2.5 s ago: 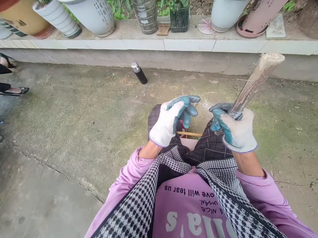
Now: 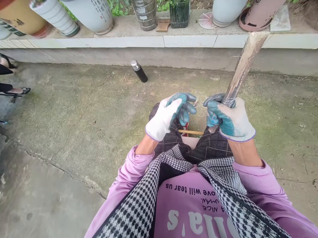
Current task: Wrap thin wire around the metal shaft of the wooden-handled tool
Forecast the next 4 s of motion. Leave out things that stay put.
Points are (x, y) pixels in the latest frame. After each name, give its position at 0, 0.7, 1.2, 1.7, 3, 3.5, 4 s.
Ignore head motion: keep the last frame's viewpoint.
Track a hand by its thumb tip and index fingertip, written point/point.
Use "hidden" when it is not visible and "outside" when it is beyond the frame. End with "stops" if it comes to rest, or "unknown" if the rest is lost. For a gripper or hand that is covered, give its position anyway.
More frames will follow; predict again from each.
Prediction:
wooden stick wound with wire: (234, 88) (224, 96) (230, 94) (230, 93) (246, 98) (211, 123) (233, 115)
thin silver wire: (199, 102) (200, 114) (199, 117) (199, 95) (190, 92) (176, 94) (189, 108)
left hand: (191, 93)/(192, 101) (199, 103)/(189, 108) (191, 99)/(186, 106) (177, 83)/(183, 88) (150, 80)/(156, 72) (145, 82)/(142, 72) (146, 83)/(147, 70)
right hand: (201, 104)/(207, 105) (202, 115)/(207, 114) (208, 114)/(211, 111) (204, 111)/(209, 110) (219, 113)/(222, 111) (208, 126)/(207, 127) (211, 126)/(220, 127)

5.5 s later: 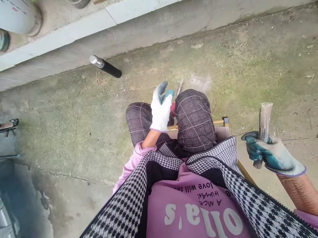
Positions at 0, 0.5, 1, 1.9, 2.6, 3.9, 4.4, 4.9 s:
wooden stick wound with wire: (264, 134) (258, 132) (231, 123) (160, 109) (159, 131) (149, 146) (149, 149) (158, 142)
thin silver wire: hidden hidden hidden (168, 132) (167, 117) (160, 134) (159, 131) (164, 136)
right hand: (242, 141)/(245, 139) (238, 139)/(241, 138) (216, 130)/(217, 129) (177, 142)/(174, 142) (167, 121)/(174, 118) (168, 129)/(162, 131) (166, 122)/(160, 123) (166, 132)/(163, 136)

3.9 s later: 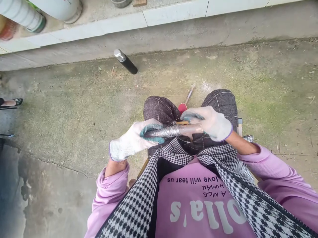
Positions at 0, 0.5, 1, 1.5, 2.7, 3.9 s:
wooden stick wound with wire: (169, 132) (172, 131) (173, 132) (175, 117) (149, 106) (152, 107)
thin silver wire: (179, 122) (179, 119) (181, 126) (182, 114) (184, 81) (140, 89)
left hand: (166, 140)/(160, 133) (164, 140)/(162, 132) (164, 135)/(172, 127) (175, 134)/(177, 119) (160, 109)/(158, 109) (174, 118)/(169, 117)
right hand: (186, 120)/(179, 121) (184, 114)/(177, 114) (185, 121)/(180, 126) (176, 121)/(178, 123) (183, 128)/(185, 126) (174, 123)/(181, 124)

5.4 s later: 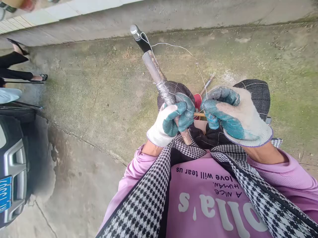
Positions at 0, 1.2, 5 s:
wooden stick wound with wire: (166, 95) (171, 102) hidden
thin silver wire: (190, 54) (185, 43) hidden
left hand: (192, 96)/(183, 111) (205, 109)/(194, 111) unknown
right hand: (196, 103)/(204, 108) (205, 119)/(201, 119) unknown

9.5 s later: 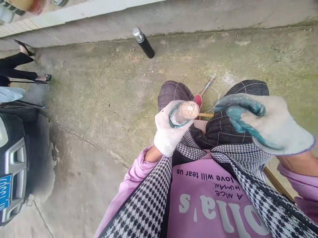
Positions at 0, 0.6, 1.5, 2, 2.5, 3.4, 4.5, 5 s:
wooden stick wound with wire: (181, 115) (181, 107) (188, 110) (180, 110) (180, 112) (171, 108) (175, 110) (173, 110)
thin silver wire: (211, 104) (205, 101) (209, 106) (205, 106) (207, 109) (218, 57) (189, 105) (236, 80)
left hand: (194, 115)/(184, 109) (202, 118)/(199, 111) (200, 121)/(197, 119) (198, 124)/(194, 121) (197, 126)/(195, 122) (195, 112)/(189, 111) (191, 116)/(184, 117) (193, 121)/(190, 118)
right hand: (225, 116)/(217, 109) (212, 94)/(217, 100) (220, 96)/(220, 97) (215, 95)/(219, 97) (214, 99)/(216, 98) (192, 118)/(194, 117) (192, 131)/(191, 133) unknown

